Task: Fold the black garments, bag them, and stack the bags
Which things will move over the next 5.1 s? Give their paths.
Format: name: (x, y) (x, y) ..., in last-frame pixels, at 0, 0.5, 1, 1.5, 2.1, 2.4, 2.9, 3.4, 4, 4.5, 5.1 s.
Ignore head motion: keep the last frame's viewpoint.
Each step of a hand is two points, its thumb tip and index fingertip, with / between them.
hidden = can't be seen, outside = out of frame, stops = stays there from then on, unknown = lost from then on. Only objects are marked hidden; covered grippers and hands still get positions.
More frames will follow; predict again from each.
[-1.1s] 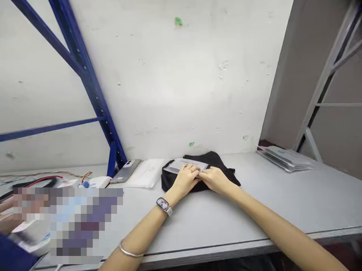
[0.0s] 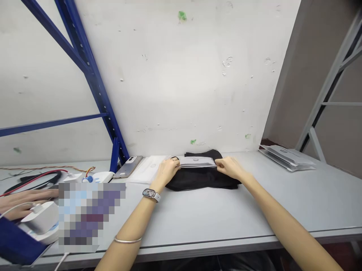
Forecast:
frosted zip bag with logo: (197, 162) (197, 163) (197, 163) (198, 164) (190, 164) (165, 157) (150, 167) stops
black garment: hidden hidden hidden hidden hidden (201, 165) (199, 165) (201, 165) (197, 167) (195, 167) (192, 158)
left hand: (178, 166)/(179, 169) (178, 169)/(178, 172) (186, 171)/(185, 171) (199, 172)/(196, 177) (178, 160)/(179, 166) (151, 154)/(152, 159) (140, 161)/(143, 156) (192, 171)/(192, 162) (167, 164)/(173, 154) (162, 162)/(166, 154) (167, 146)/(167, 146)
right hand: (223, 167)/(224, 168) (223, 170)/(224, 172) (210, 171)/(209, 174) (207, 174)/(204, 172) (210, 163)/(203, 161) (213, 160)/(210, 159) (216, 156)/(209, 153) (214, 161)/(208, 152) (216, 166)/(216, 164) (220, 165)/(217, 164) (217, 143)/(219, 142)

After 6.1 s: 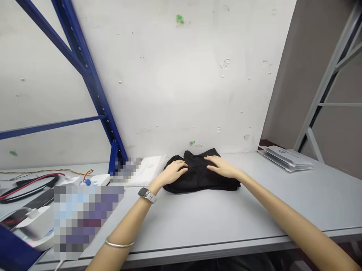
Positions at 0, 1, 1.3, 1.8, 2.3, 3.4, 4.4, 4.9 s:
left hand: (186, 169)/(189, 169) (193, 177)/(203, 165) (197, 177)/(202, 163) (200, 174)/(198, 156) (200, 174)/(200, 157) (191, 175)/(189, 175) (164, 183)/(172, 183) (171, 173)/(170, 177)
right hand: (209, 167)/(204, 160) (204, 166)/(203, 168) (206, 164)/(202, 164) (204, 165)/(199, 156) (206, 164)/(200, 158) (210, 164)/(209, 159) (230, 183)/(227, 182) (231, 168)/(230, 171)

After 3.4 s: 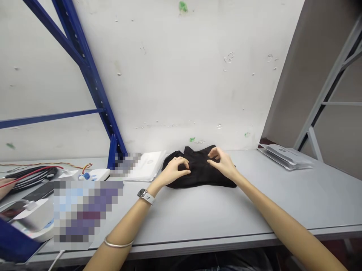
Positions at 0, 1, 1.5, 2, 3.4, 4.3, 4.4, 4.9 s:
black garment: (198, 167) (197, 168) (198, 168) (198, 167) (193, 168) (207, 163) (198, 164) (198, 163)
left hand: (190, 171)/(188, 170) (163, 178)/(171, 178) (171, 168)/(170, 172) (170, 158)/(170, 160) (159, 162)/(162, 165) (200, 161)/(205, 158) (189, 159)/(187, 161) (186, 164)/(184, 156)
right hand: (210, 160)/(209, 156) (229, 179)/(226, 178) (231, 165)/(230, 168) unknown

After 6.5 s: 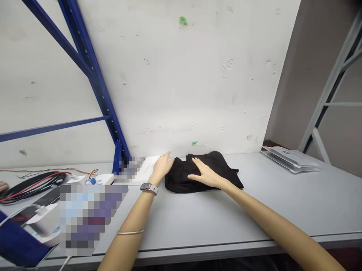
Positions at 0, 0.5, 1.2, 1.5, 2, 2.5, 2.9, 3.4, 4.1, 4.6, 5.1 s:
black garment: (201, 166) (200, 168) (198, 165) (195, 170) (198, 171) (197, 171) (195, 171) (193, 169) hidden hidden hidden
frosted zip bag with logo: hidden (150, 169) (174, 169) (176, 169) (182, 171) (184, 169) (184, 169) (185, 166) (196, 163) (203, 163) (198, 163)
left hand: (174, 160)/(172, 154) (159, 170)/(160, 171) (189, 169)/(189, 171) (185, 165)/(185, 168) (195, 169)/(199, 170) (196, 169)/(198, 172) (196, 169)/(198, 172) (195, 166)/(199, 167) (197, 174)/(198, 170) (191, 173)/(193, 178) (182, 172)/(183, 176)
right hand: (189, 177)/(193, 159) (186, 184)/(189, 168) (195, 173)/(194, 161) (197, 183)/(188, 170) (194, 175)/(189, 171) (196, 182)/(191, 169) (196, 182)/(188, 178) (192, 178)/(186, 171) (194, 170)/(190, 168) (200, 176)/(200, 176) (211, 170)/(209, 173)

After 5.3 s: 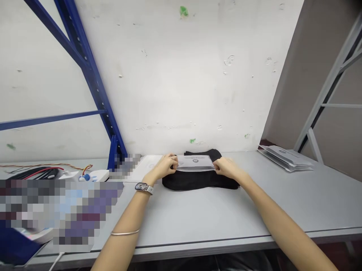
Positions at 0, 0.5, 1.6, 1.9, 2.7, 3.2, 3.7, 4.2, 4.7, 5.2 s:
frosted zip bag with logo: (195, 162) (195, 166) (239, 153) (250, 161) stops
black garment: hidden hidden (201, 170) (201, 170) (200, 165) (199, 168) (197, 171) (194, 172) stops
left hand: (173, 169)/(174, 173) (195, 165)/(197, 162) (185, 181)/(188, 170) (174, 189)/(180, 179) (171, 160)/(174, 163) (170, 160)/(167, 166) (186, 172)/(188, 164) (166, 165)/(163, 166) (160, 174)/(156, 178) (158, 174)/(156, 180)
right hand: (220, 169)/(218, 173) (195, 164)/(192, 158) (249, 152)/(251, 152) (257, 160)/(261, 157) (232, 152)/(230, 155) (230, 154)/(227, 153) (207, 168)/(205, 157) unknown

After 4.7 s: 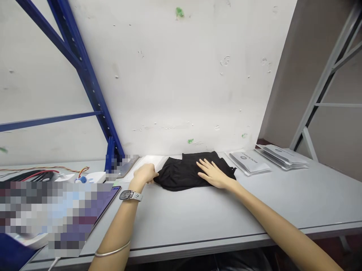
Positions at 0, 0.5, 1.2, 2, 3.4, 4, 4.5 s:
black garment: (191, 172) (191, 173) (209, 166) (194, 164) (196, 167) (193, 170) (189, 169)
frosted zip bag with logo: hidden hidden (146, 168) (146, 168) (146, 168) (149, 167) (165, 169)
left hand: (158, 176)/(155, 179) (156, 175)/(155, 181) (217, 160)/(211, 162) (176, 161)/(175, 154) (168, 162)/(167, 159) (165, 163)/(165, 165) (176, 164)/(179, 168)
right hand: (199, 174)/(197, 164) (188, 179)/(186, 170) (221, 145)/(218, 142) (208, 156)/(207, 149) (181, 178)/(183, 160) (183, 173)/(184, 164) (188, 179)/(180, 168)

